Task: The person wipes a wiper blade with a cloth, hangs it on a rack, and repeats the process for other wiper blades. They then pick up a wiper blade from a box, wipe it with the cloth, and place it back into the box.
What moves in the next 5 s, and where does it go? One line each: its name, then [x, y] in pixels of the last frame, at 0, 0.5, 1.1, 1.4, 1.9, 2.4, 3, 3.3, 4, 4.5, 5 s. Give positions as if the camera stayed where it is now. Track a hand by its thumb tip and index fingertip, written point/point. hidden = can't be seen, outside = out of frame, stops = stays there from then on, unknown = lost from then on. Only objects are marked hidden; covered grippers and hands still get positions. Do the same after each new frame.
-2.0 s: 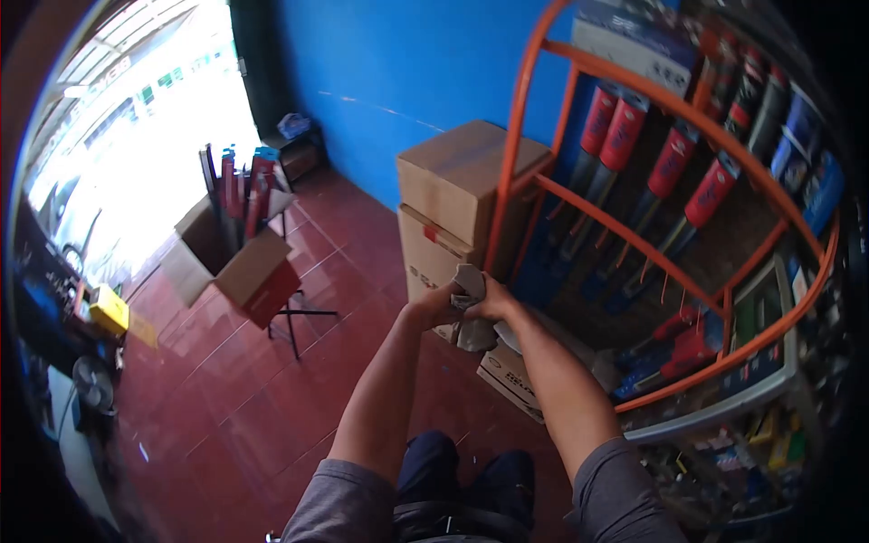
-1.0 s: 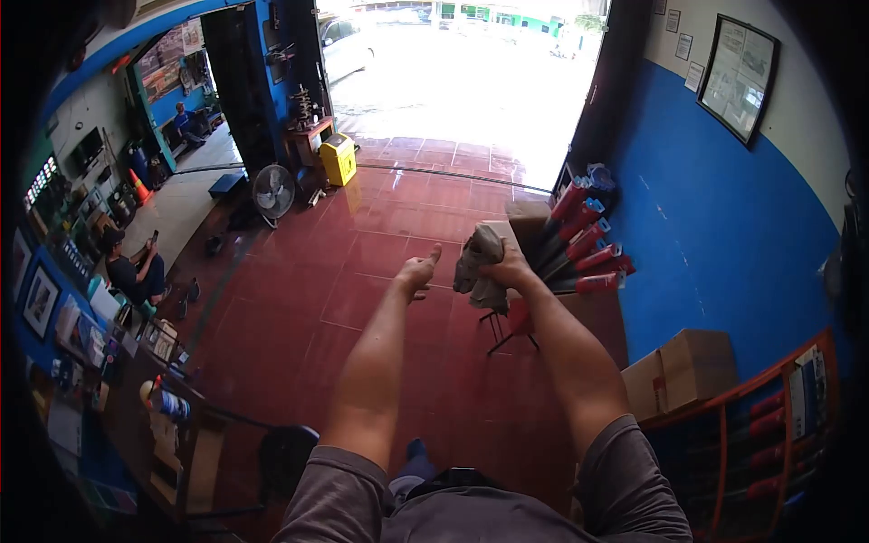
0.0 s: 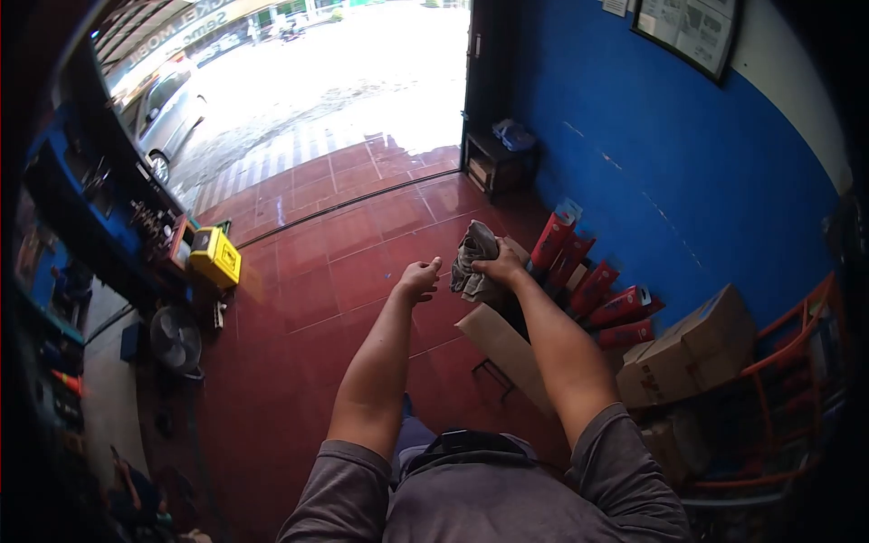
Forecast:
grey cloth with dark blue patch: [474, 261] [525, 284] [544, 285] [538, 301] [547, 326] [572, 307] [464, 412] [546, 473] [566, 480] [494, 464] [624, 472]
red and blue wiper blade package: hidden hidden [550, 251] [547, 274] [580, 190] [556, 226] [543, 419] [536, 454] [599, 465] [600, 458] [587, 462]
left hand: [441, 258]/[436, 271] [504, 247]/[498, 257] [550, 250]/[545, 239] [536, 276]/[539, 273] [588, 181]/[587, 189] [568, 216]/[575, 217] [549, 398]/[568, 406] [538, 458]/[564, 447] [597, 457]/[619, 449] [593, 440]/[611, 440] [577, 467]/[603, 450]
right hand: [473, 268]/[493, 240] [526, 284]/[550, 278] [542, 283]/[566, 266] [532, 298]/[560, 277] [546, 322]/[561, 322] [567, 304]/[592, 302] [472, 411]/[491, 399] [556, 476]/[579, 469] [576, 485]/[598, 490] [520, 461]/[546, 456] [684, 479]/[706, 483]

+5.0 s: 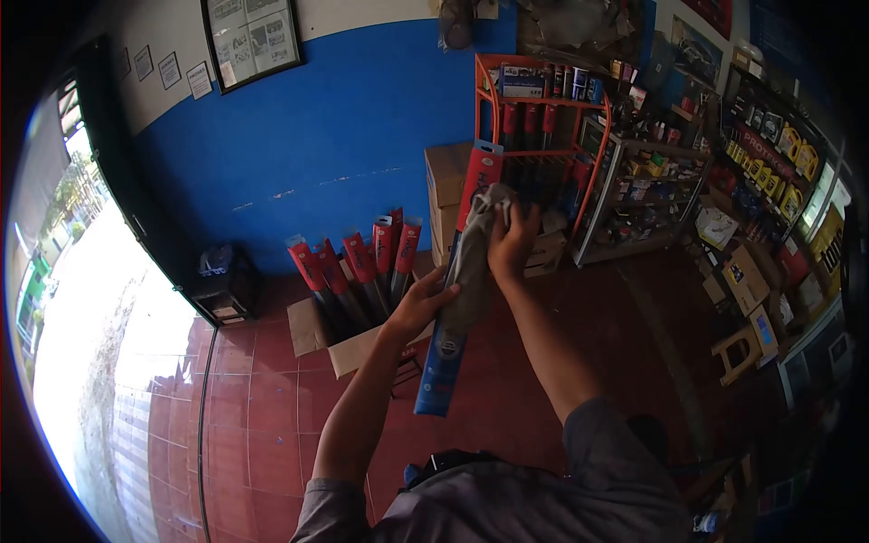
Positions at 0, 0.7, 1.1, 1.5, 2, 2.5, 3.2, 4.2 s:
grey cloth with dark blue patch: [475, 251] [492, 243] [478, 223] [402, 303] [423, 407] [484, 353] [568, 310] [589, 224]
red and blue wiper blade package: [459, 278] [439, 297] [460, 275] [439, 259] [400, 237] [426, 251] [540, 269] [575, 195]
left hand: [456, 283]/[457, 267] [463, 274]/[448, 265] [478, 274]/[459, 233] [456, 247]/[419, 227] [414, 236]/[390, 226] [431, 240]/[410, 241] [542, 259]/[526, 253] [575, 193]/[566, 198]
right hand: [496, 207]/[507, 192] [549, 214]/[533, 206] [500, 186]/[487, 187] [460, 251]/[437, 248] [423, 333]/[402, 349] [453, 321]/[460, 323] [552, 269]/[557, 262] [578, 201]/[584, 200]

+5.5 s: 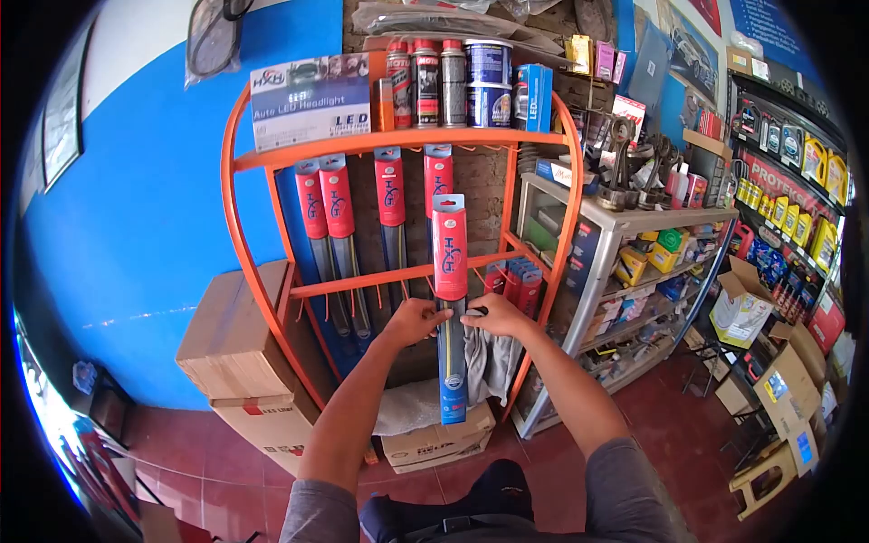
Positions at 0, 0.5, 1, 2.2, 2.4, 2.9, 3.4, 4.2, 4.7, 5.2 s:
grey cloth with dark blue patch: [492, 356] [485, 383] [512, 346] [502, 264] [496, 277] [496, 289] [497, 264] [487, 263] [487, 264] [494, 237]
red and blue wiper blade package: [451, 315] [448, 374] [479, 376] [504, 245] [500, 249] [490, 266] [491, 249] [475, 232] [467, 230] [467, 230]
left hand: [452, 314]/[436, 327] [448, 348]/[433, 356] [470, 292]/[452, 295] [485, 198]/[475, 188] [486, 198]/[474, 188] [481, 225]/[472, 220] [477, 201]/[464, 200] [464, 190]/[452, 189] [462, 205]/[444, 203] [503, 250]/[481, 228]
right hand: [462, 321]/[469, 316] [458, 352]/[463, 342] [482, 301]/[493, 288] [491, 208]/[499, 195] [489, 224]/[493, 213] [484, 246]/[489, 238] [484, 206]/[486, 201] [471, 196]/[473, 192] [479, 199]/[485, 195] [508, 179]/[506, 174]

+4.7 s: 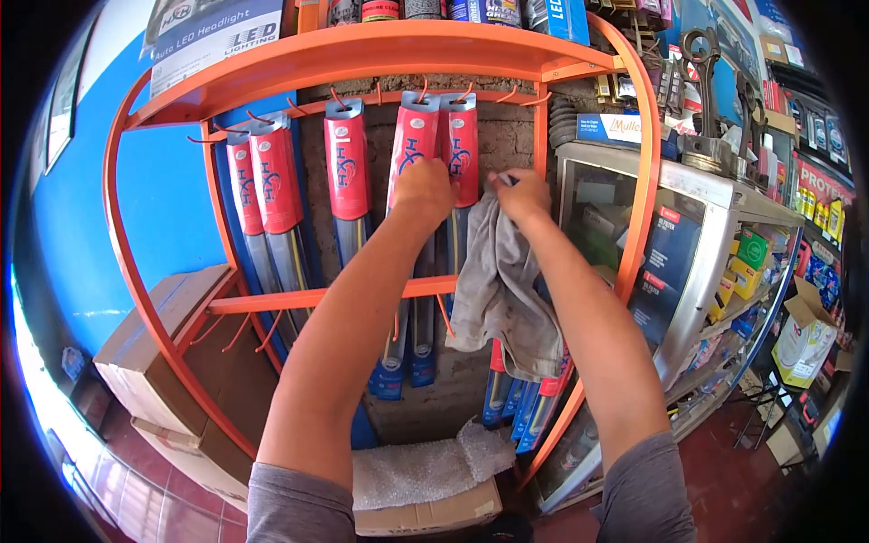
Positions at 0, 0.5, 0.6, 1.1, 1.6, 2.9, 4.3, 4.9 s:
grey cloth with dark blue patch: [504, 285] [502, 220] [511, 209] [479, 285] [442, 285] hidden hidden hidden
left hand: [459, 184]/[432, 183] [521, 248]/[484, 213] [500, 209]/[482, 208] [471, 281]/[480, 263] [372, 254]/[362, 279] unknown
right hand: [490, 179]/[500, 177] [516, 71]/[518, 85] [520, 85]/[543, 77] [469, 295]/[498, 208] [441, 283]/[484, 226] unknown

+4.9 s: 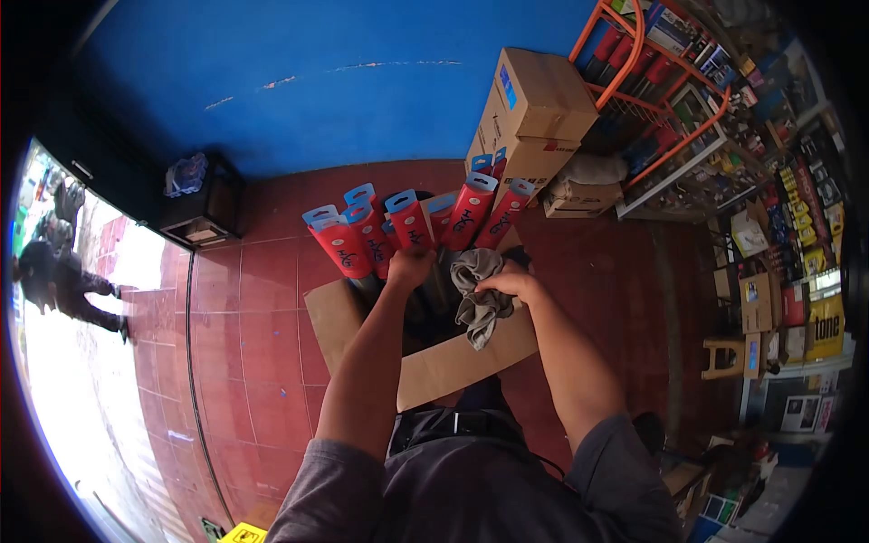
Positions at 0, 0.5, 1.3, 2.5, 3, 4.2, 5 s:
grey cloth with dark blue patch: [479, 292] [463, 310] [567, 316] [685, 394] [725, 369] [701, 349] [687, 351]
red and blue wiper blade package: [364, 281] [362, 279] [596, 263] [697, 341] [712, 353] [717, 298] [718, 303]
left hand: [433, 253]/[427, 255] [376, 266]/[336, 270] [633, 246]/[608, 232] [709, 334]/[698, 322] [728, 349]/[716, 354] [728, 288]/[726, 284] [725, 299]/[721, 312]
right hand: [478, 289]/[483, 270] [460, 308]/[467, 289] [578, 308]/[571, 301] [658, 395]/[673, 389] [724, 354]/[729, 351] [687, 354]/[705, 348] [664, 362]/[691, 350]

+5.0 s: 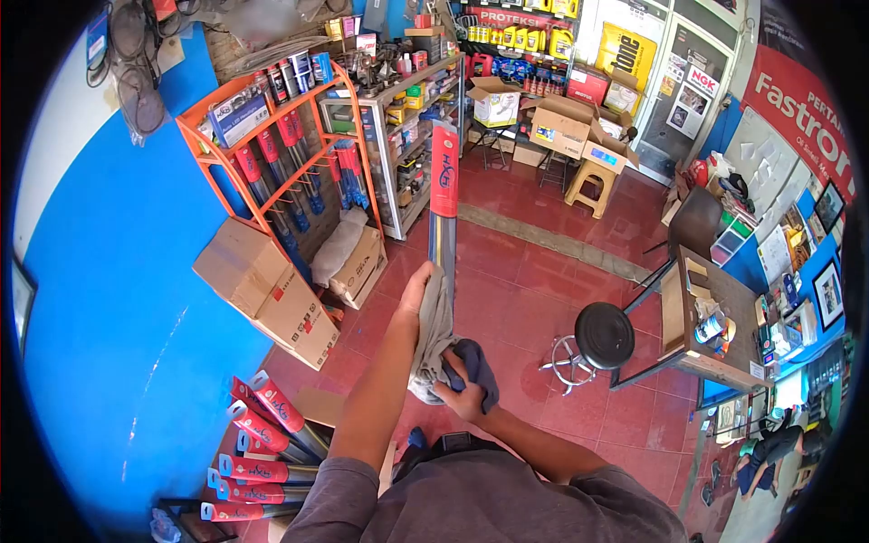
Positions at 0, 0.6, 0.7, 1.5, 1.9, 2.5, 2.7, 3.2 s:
grey cloth with dark blue patch: [445, 350] [442, 328] [446, 329] [460, 297] [491, 207] [468, 250] [461, 291] [460, 381]
red and blue wiper blade package: [441, 265] [437, 281] [438, 280] [445, 280] [465, 293] [438, 248] [436, 265] [431, 231]
left hand: [434, 260]/[455, 264] [382, 274]/[443, 268] [377, 275]/[432, 264] [427, 261]/[464, 269] [468, 294]/[470, 298] [441, 234]/[404, 224] [456, 239]/[410, 231] [449, 214]/[413, 212]
right hand: [437, 383]/[444, 347] [469, 331]/[470, 317] [485, 327]/[467, 320] [449, 324]/[456, 290] [495, 217]/[512, 200] [466, 240]/[447, 242] [459, 275]/[439, 281] [469, 343]/[451, 354]

